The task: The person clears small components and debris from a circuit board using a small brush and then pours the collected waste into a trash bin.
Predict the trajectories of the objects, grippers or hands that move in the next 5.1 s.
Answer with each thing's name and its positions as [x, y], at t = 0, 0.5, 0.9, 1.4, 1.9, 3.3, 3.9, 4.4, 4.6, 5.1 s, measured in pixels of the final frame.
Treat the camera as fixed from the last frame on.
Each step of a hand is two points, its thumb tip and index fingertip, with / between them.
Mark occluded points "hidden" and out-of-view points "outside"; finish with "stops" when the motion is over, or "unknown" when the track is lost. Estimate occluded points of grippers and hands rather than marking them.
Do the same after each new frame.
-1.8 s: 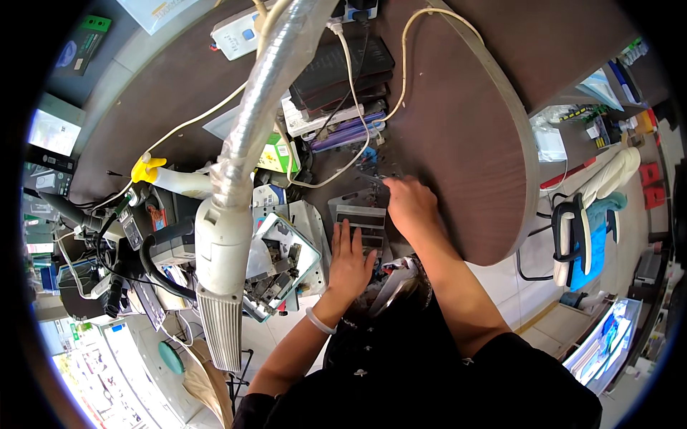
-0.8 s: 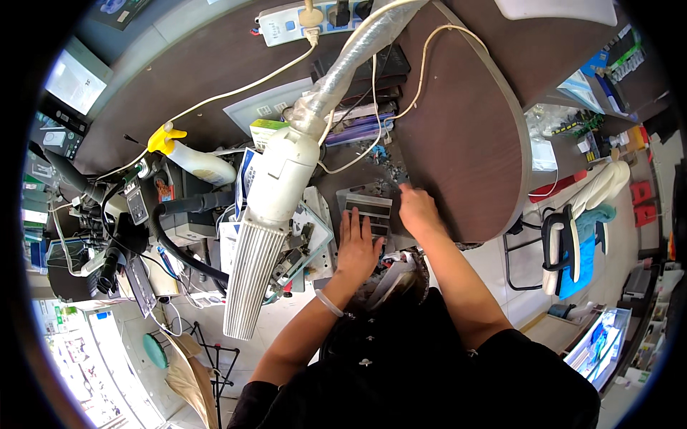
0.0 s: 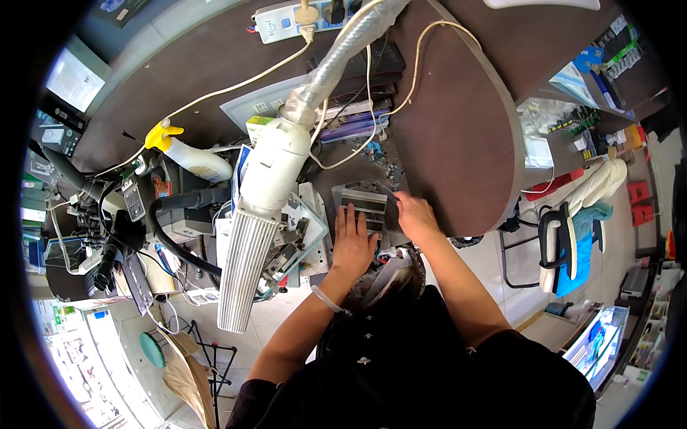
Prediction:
thin flat grey brush tool: [388, 192] [392, 217] [393, 222] [389, 221] [384, 225] [386, 226] [390, 211] [396, 224] [403, 227] [394, 211]
left hand: [375, 236]/[361, 214] [371, 240]/[359, 216] [373, 242]/[359, 216] [382, 243]/[371, 219] [382, 252]/[384, 231] [370, 259]/[377, 238] stops
right hand: [403, 204]/[397, 195] [402, 226]/[399, 216] [400, 233]/[399, 220] [392, 235]/[391, 223] [394, 242]/[393, 231] [394, 239]/[394, 228] [393, 229]/[395, 217] [404, 245]/[400, 230] [409, 253]/[405, 236] [386, 219]/[386, 205]

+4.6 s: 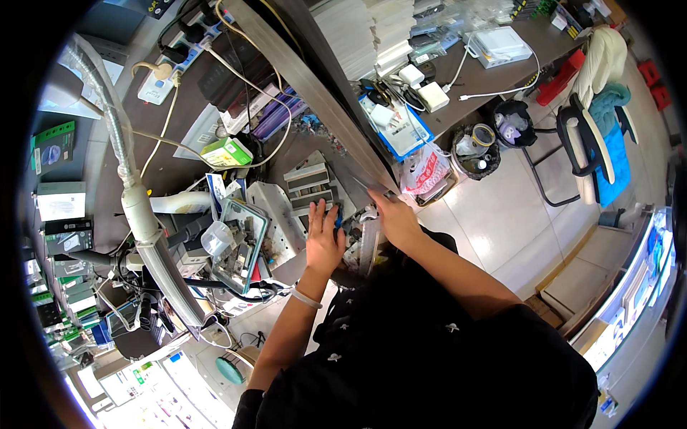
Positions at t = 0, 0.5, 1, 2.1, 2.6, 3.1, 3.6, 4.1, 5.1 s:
thin flat grey brush tool: [365, 184] [353, 171] [343, 159] [346, 173] [349, 168] [339, 159] [339, 156] [341, 157] [336, 143]
left hand: [339, 230]/[334, 208] [338, 229]/[334, 207] [338, 228]/[335, 207] [342, 227]/[338, 206] [343, 226]/[339, 205] [344, 225]/[340, 204] [344, 229]/[340, 207] [340, 214]/[327, 191] [343, 191]/[325, 174]
right hand: [382, 209]/[372, 193] [353, 181]/[348, 167] [352, 180]/[349, 166] [354, 181]/[350, 169] [358, 179]/[350, 166] [347, 166]/[339, 157] [351, 170]/[342, 158] [350, 166]/[347, 158] [346, 148]/[340, 137]

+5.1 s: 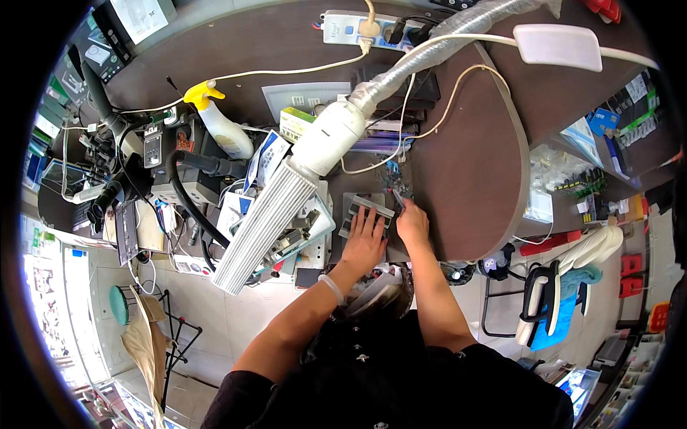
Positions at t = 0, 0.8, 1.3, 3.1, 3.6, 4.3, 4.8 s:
thin flat grey brush tool: [399, 199] [408, 207] [405, 174] [402, 189] [405, 179] [407, 168] [407, 198]
pile of blue and grey scraps: [394, 176] [394, 176] [400, 171] [403, 191] [395, 184] [397, 194] [399, 203]
right hand: [405, 209]/[404, 197] [411, 219]/[412, 210] [393, 194]/[408, 181] [399, 200]/[399, 195] [400, 189]/[403, 182] [404, 183]/[407, 174] [408, 217]/[411, 211]

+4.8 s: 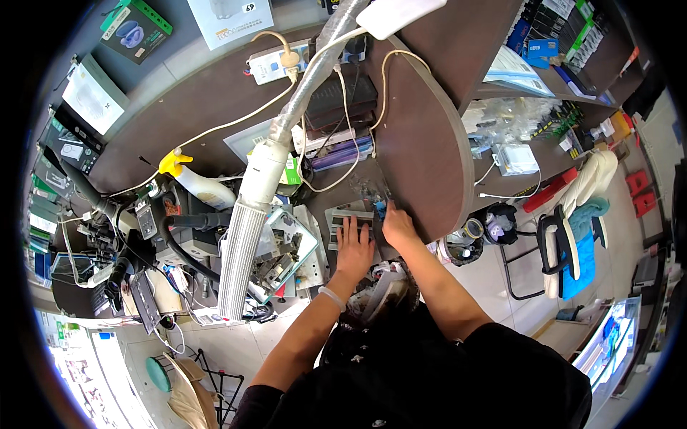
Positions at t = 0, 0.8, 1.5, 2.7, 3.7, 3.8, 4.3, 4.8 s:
thin flat grey brush tool: [385, 197] [396, 211] [367, 176] hidden [368, 194] [363, 190] [399, 220] [374, 207]
pile of blue and grey scraps: [378, 204] [384, 209] hidden [382, 206] hidden hidden [388, 222] hidden
right hand: [392, 214]/[393, 208] [399, 231]/[405, 215] [378, 198]/[374, 183] [339, 197]/[335, 198] [385, 213]/[377, 197] [379, 202]/[372, 190] [402, 245]/[398, 224] [388, 221]/[382, 212]

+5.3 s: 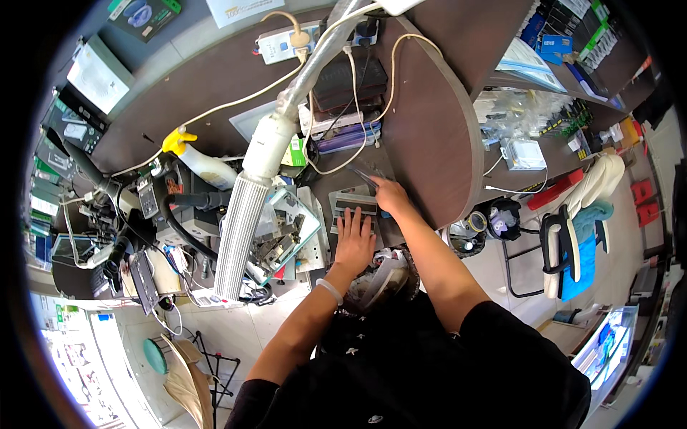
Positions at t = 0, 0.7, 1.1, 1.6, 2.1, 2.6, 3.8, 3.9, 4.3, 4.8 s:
thin flat grey brush tool: [363, 175] [394, 209] [368, 166] [392, 198] [386, 161] [402, 208] [402, 206] [398, 194] [401, 223] [395, 221]
left hand: [373, 237]/[368, 218] [371, 238]/[367, 218] [371, 237]/[367, 218] [371, 236]/[368, 217] [382, 251]/[377, 229] [385, 254]/[377, 227] [386, 257]/[378, 227] [391, 259]/[385, 229] [379, 260]/[379, 233] [373, 261]/[373, 234]
right hand: [380, 191]/[373, 177] [393, 220]/[394, 209] [371, 181]/[368, 170] [389, 219]/[393, 204] [387, 182]/[391, 170] [404, 230]/[405, 217] [405, 233]/[408, 215] [400, 220]/[405, 202] [401, 247]/[405, 226] [391, 237]/[397, 218]

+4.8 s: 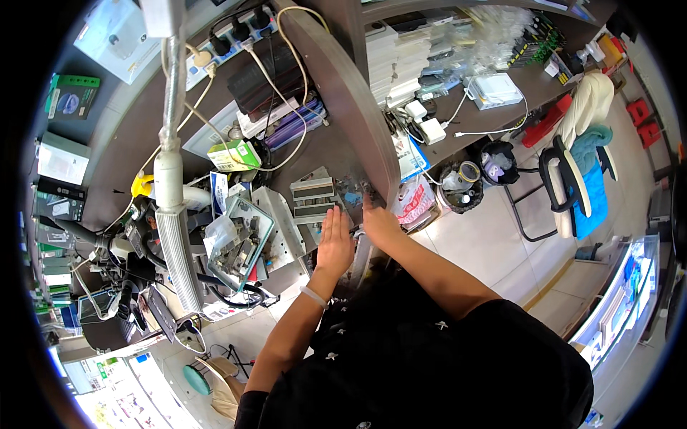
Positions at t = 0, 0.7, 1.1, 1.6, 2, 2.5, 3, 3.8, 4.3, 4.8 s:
thin flat grey brush tool: [366, 194] [353, 197] [368, 218] [390, 222] [390, 231] [379, 190] [395, 217] [396, 227] [399, 224] [379, 191]
round trash bin with black liner: [360, 261] [360, 261] [360, 261] [360, 261] [360, 261] [367, 249] [377, 250] stops
pile of blue and grey scraps: [353, 195] [355, 195] [368, 204] [370, 214] [367, 241] hidden hidden hidden hidden hidden
left hand: [351, 240]/[342, 214] [349, 240]/[342, 214] [350, 238]/[343, 211] [349, 234]/[344, 209] [352, 234]/[344, 209] [350, 280]/[351, 277] [357, 275]/[354, 266] stops
right hand: [365, 212]/[368, 191] [366, 214]/[356, 199] [390, 236]/[376, 219] [410, 244]/[401, 222] [415, 250]/[405, 232] [397, 218]/[389, 199] [412, 240]/[407, 225] [409, 253]/[407, 234] [415, 244]/[408, 228] [400, 219]/[391, 200]

